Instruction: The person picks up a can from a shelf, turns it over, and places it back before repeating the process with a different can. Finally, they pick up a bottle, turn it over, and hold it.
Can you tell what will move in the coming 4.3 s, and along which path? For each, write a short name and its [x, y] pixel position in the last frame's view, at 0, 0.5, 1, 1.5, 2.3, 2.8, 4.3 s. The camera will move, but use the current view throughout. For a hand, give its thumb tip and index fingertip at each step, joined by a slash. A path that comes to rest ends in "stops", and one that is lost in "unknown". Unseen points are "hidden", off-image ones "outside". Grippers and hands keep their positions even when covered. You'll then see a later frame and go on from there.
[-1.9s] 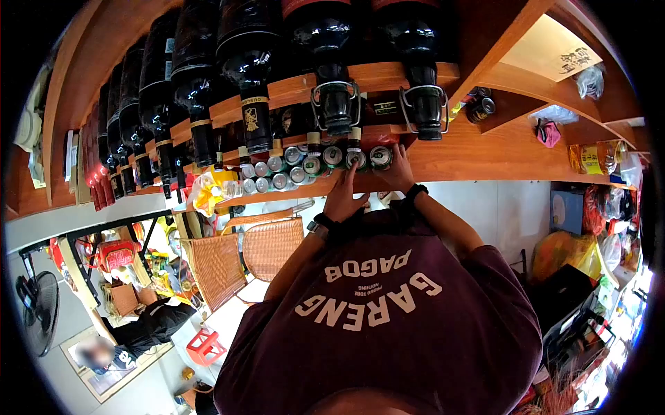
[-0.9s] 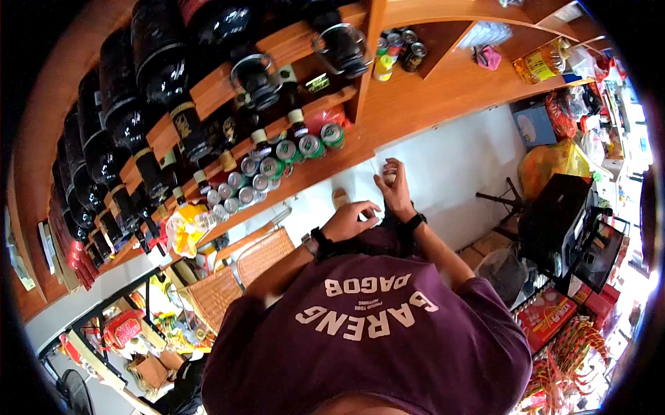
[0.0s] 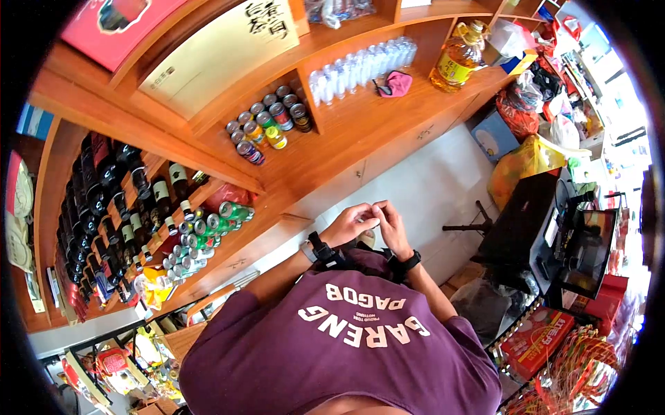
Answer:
left hand: [375, 219]/[378, 213] [411, 211]/[413, 213] [444, 161]/[445, 161] [464, 133]/[463, 137] [520, 131]/[517, 129] [532, 132]/[528, 130] [533, 80]/[531, 79]
right hand: [375, 205]/[371, 207] [410, 207]/[405, 206] [443, 155]/[436, 165] [462, 132]/[454, 139] [525, 95]/[528, 84] [540, 105]/[541, 94] [532, 53]/[529, 44]

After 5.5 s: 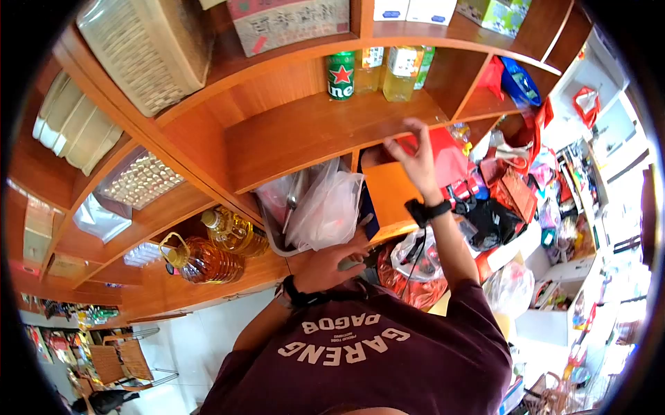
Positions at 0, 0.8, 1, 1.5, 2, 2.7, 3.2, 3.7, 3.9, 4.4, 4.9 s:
yellow tea bottle with white cap: [401, 73] [401, 78] [398, 100] [323, 240] [316, 274] [213, 329] [166, 358] [151, 367] [142, 369] [131, 375] [127, 372]
left hand: [363, 265]/[365, 253] [327, 274]/[327, 266] [330, 267]/[330, 257] [354, 266]/[342, 241] [338, 307]/[327, 277] [237, 340]/[222, 322] [187, 362]/[175, 351] [162, 366]/[157, 362] [150, 365]/[150, 365] [136, 368]/[140, 372] [133, 370]/[132, 366]
right hand: [387, 140]/[404, 120] [391, 86]/[417, 62] [392, 117]/[407, 84] [336, 271]/[340, 224] [311, 285]/[304, 251] [207, 342]/[195, 319] [158, 369]/[150, 352] [146, 374]/[144, 367] [134, 375]/[134, 371] [123, 380]/[126, 377] [124, 378]/[123, 371]

